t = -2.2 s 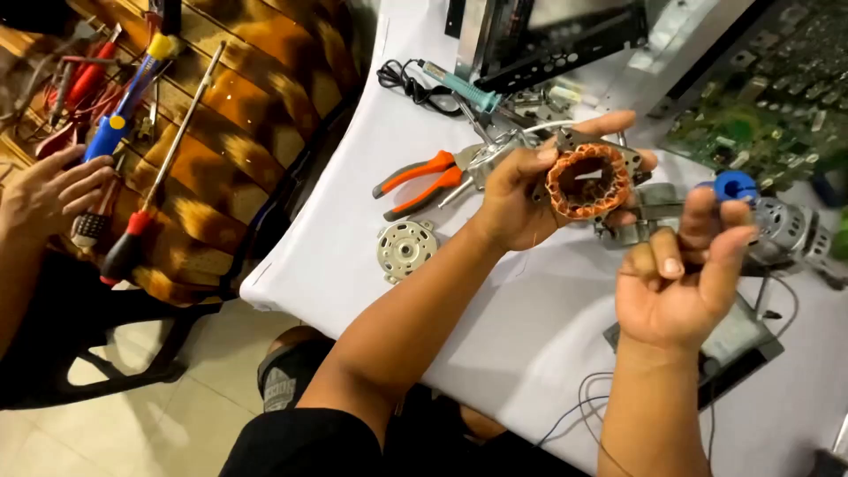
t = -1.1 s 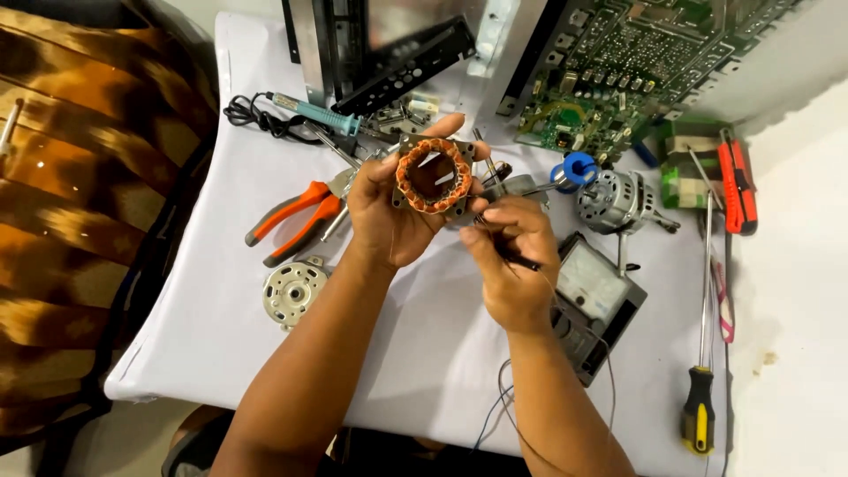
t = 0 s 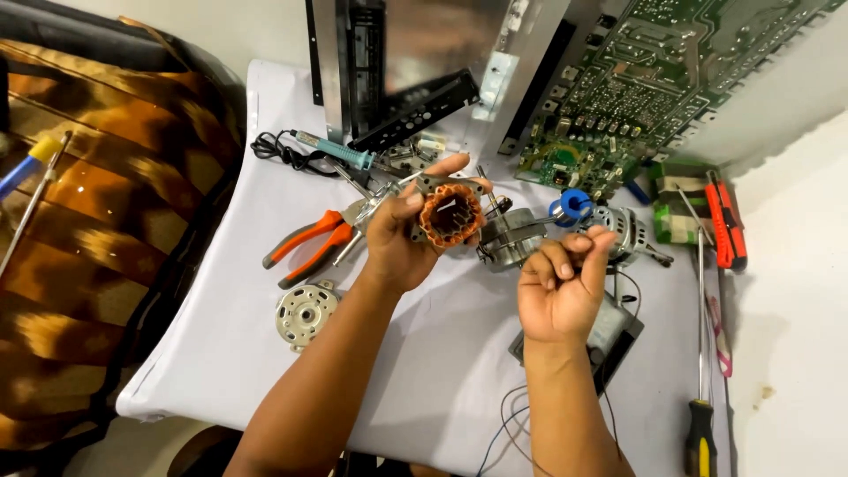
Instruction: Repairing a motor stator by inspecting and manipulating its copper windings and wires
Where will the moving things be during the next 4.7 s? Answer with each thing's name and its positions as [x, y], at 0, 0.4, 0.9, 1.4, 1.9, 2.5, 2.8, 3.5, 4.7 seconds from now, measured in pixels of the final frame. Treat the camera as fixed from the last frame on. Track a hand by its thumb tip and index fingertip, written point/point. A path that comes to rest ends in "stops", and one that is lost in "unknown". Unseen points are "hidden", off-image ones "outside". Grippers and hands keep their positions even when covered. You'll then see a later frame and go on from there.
motor stator with copper windings: [448, 213] [447, 206] [425, 178] [455, 205] [451, 220] [421, 220] [427, 225] [434, 225] [440, 227]
black multimeter test probe: [587, 278] [609, 277] [600, 283] [512, 276] [506, 282] [484, 297] [481, 299] [486, 304] [490, 292]
left hand: [417, 202]/[464, 156] [422, 203]/[453, 152] [404, 201]/[406, 136] [442, 234]/[450, 156] [412, 221]/[453, 170] [362, 221]/[424, 178] [367, 232]/[434, 183] [362, 222]/[440, 178] [374, 217]/[462, 186]
right hand: [612, 243]/[598, 228] [614, 240]/[607, 231] [607, 243]/[606, 249] [482, 252]/[491, 235] [478, 254]/[480, 250] [454, 266]/[457, 263] [448, 268]/[455, 267] [447, 262]/[450, 261] [467, 263]/[456, 256]

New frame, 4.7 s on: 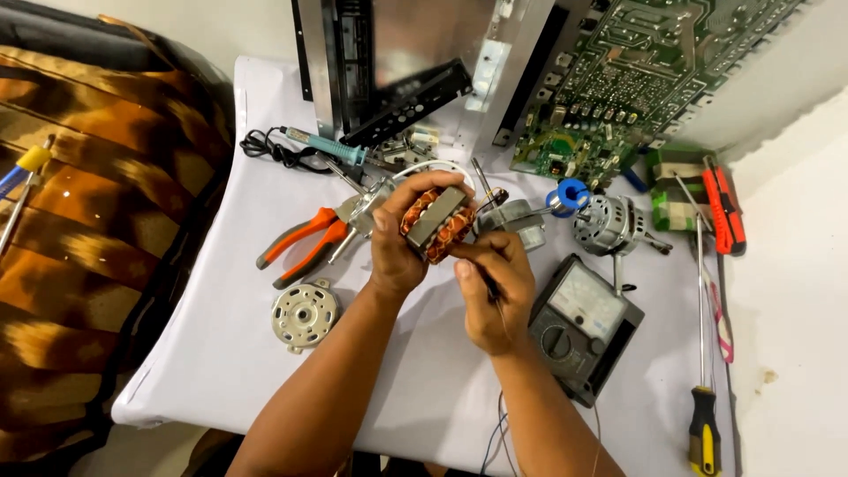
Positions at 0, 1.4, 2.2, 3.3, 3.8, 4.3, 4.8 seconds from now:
motor stator with copper windings: [436, 221] [450, 215] [465, 202] [483, 220] [468, 201] [470, 207] [455, 202]
black multimeter test probe: [489, 285] hidden hidden [541, 265] [525, 277] [520, 279] [501, 276]
left hand: [369, 213]/[457, 178] [420, 195]/[459, 176] [433, 187]/[471, 159] [463, 221]/[494, 178] [453, 206]/[469, 157] [474, 222]/[478, 161] [466, 221]/[459, 159]
right hand: [465, 257]/[453, 250] [503, 220]/[492, 236] [596, 233]/[581, 211] [502, 239]/[500, 240] [486, 241]/[500, 236] [482, 246]/[486, 255] [480, 261]/[482, 270]

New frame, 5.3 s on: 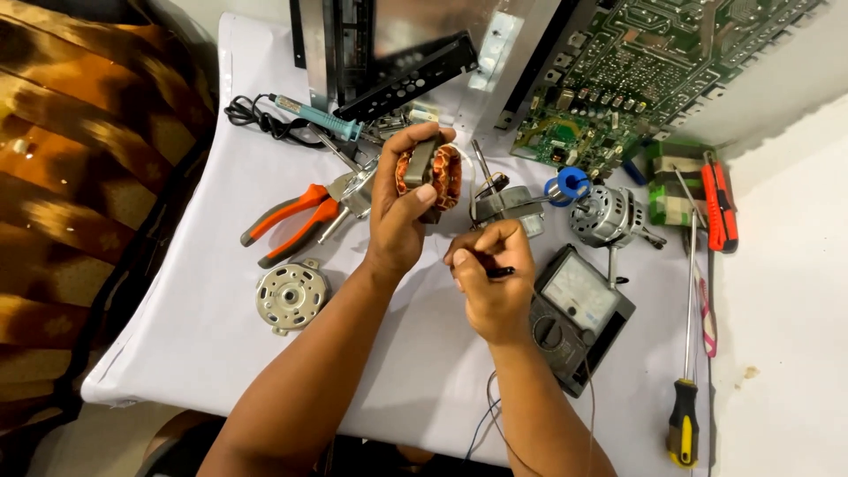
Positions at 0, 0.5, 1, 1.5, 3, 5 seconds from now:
motor stator with copper windings: [428, 174] [432, 177] [455, 188] [467, 200] [484, 195] [492, 207]
black multimeter test probe: [493, 270] [542, 268] [532, 265] [518, 268] [515, 262] hidden
left hand: [429, 190]/[427, 125] [420, 183]/[433, 124] [426, 184]/[458, 138] [451, 200]/[476, 149] [451, 194]/[483, 126] [474, 193]/[499, 174]
right hand: [458, 250]/[482, 249] [557, 258]/[565, 235] [499, 232]/[501, 211] [480, 228]/[487, 220] [492, 232]/[532, 206] [482, 213]/[487, 189]

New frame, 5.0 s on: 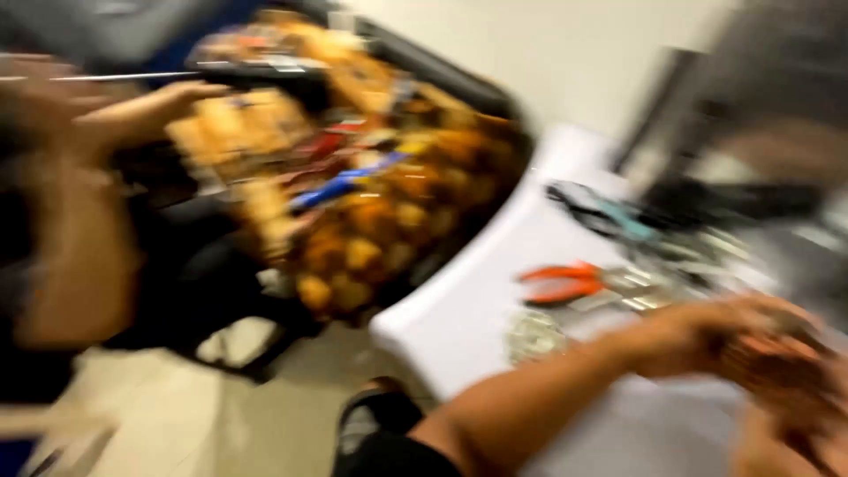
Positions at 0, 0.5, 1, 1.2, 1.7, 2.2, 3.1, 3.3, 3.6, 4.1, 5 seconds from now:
motor stator with copper windings: [778, 352] [752, 347] [768, 336] [753, 334] [762, 352] [776, 354] [770, 369] [755, 353] [751, 351] [744, 343] [747, 350]
black multimeter test probe: hidden hidden hidden [811, 449] [816, 446] [843, 458] outside outside outside [847, 459] outside
left hand: [758, 329]/[802, 323] [749, 341]/[781, 302] [746, 344]/[787, 303] [734, 346]/[776, 306] [726, 340]/[768, 315] [746, 340]/[783, 314] [756, 313]/[815, 344] [736, 284]/[809, 343] [728, 281]/[808, 342] [723, 273]/[810, 333] [723, 292]/[807, 322]

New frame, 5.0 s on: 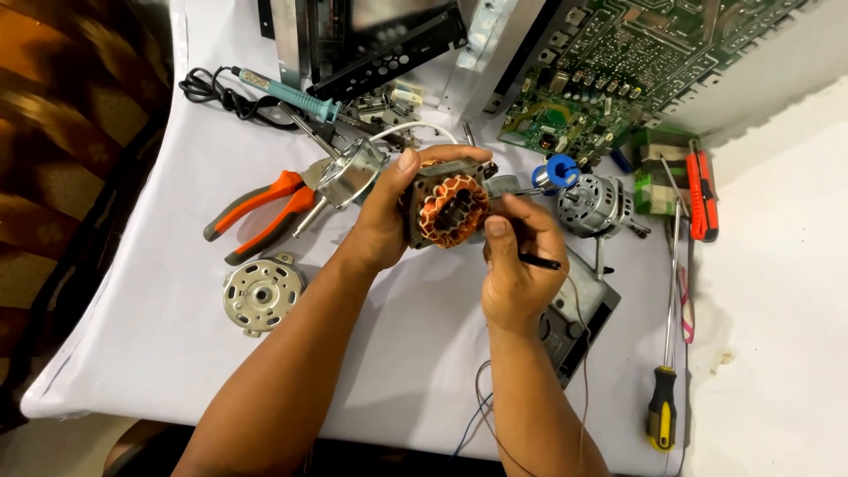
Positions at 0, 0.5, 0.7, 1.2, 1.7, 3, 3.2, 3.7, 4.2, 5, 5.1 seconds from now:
motor stator with copper windings: [449, 207] [452, 212] [452, 208] [448, 203] [432, 214] [441, 220] [434, 214] [442, 212] stops
black multimeter test probe: [535, 261] [537, 260] [534, 261] [538, 264] [525, 262] [521, 260] [502, 256] [528, 245] [522, 279] [514, 268] [520, 266]
left hand: [409, 158]/[482, 155] [421, 173]/[482, 162] [425, 174]/[481, 158] [426, 184]/[480, 152] [410, 181]/[474, 176] [427, 192]/[480, 192] [411, 181]/[475, 181] [420, 217]/[467, 175] [435, 247]/[472, 183] [429, 228]/[471, 178] [429, 225]/[472, 177]
right hand: [496, 217]/[505, 203] [501, 217]/[514, 211] [492, 220]/[510, 208] [506, 219]/[514, 205] [485, 225]/[482, 217] [497, 226]/[489, 229] [519, 239]/[496, 222] [557, 265]/[530, 241] [509, 242]/[501, 235] [503, 231]/[495, 210] [508, 230]/[502, 210]

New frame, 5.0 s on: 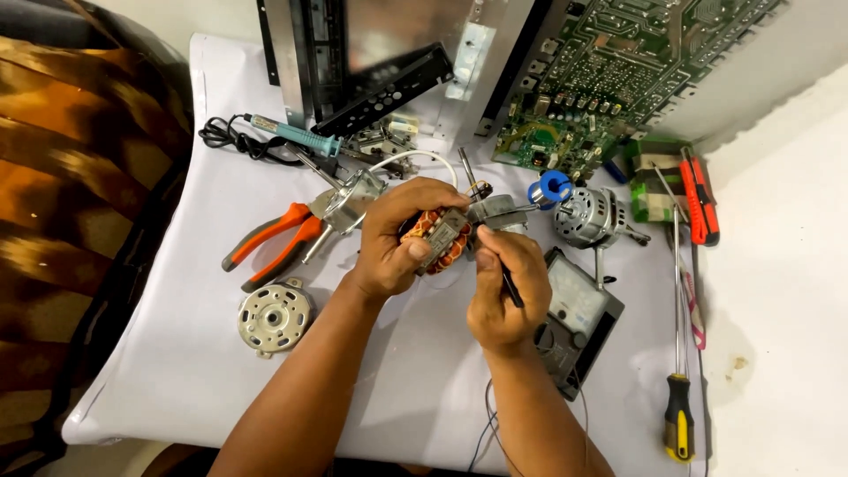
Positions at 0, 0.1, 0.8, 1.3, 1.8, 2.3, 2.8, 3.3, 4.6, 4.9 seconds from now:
motor stator with copper windings: [437, 238] [439, 237] [436, 241] [443, 250] [427, 239] [430, 213] [422, 201] [425, 205] [451, 230] [454, 227]
black multimeter test probe: [509, 282] [515, 281] [530, 258] [532, 256] [554, 255] [600, 264] [607, 260] [610, 257] [564, 278] [556, 270]
left hand: [423, 250]/[462, 201] [423, 247]/[463, 201] [412, 234]/[463, 207] [426, 243]/[469, 222] [377, 216]/[460, 205] [357, 170]/[450, 169] [358, 162]/[431, 160] [357, 177]/[429, 158] [409, 188]/[473, 187] [411, 186]/[469, 184]
right hand: [496, 248]/[487, 230] [501, 247]/[494, 228] [482, 238]/[502, 228] [487, 236]/[504, 227] [526, 235]/[539, 230] [568, 248]/[597, 237] [579, 241]/[611, 234] [584, 231]/[613, 234] [507, 243]/[550, 260] [502, 231]/[543, 251]

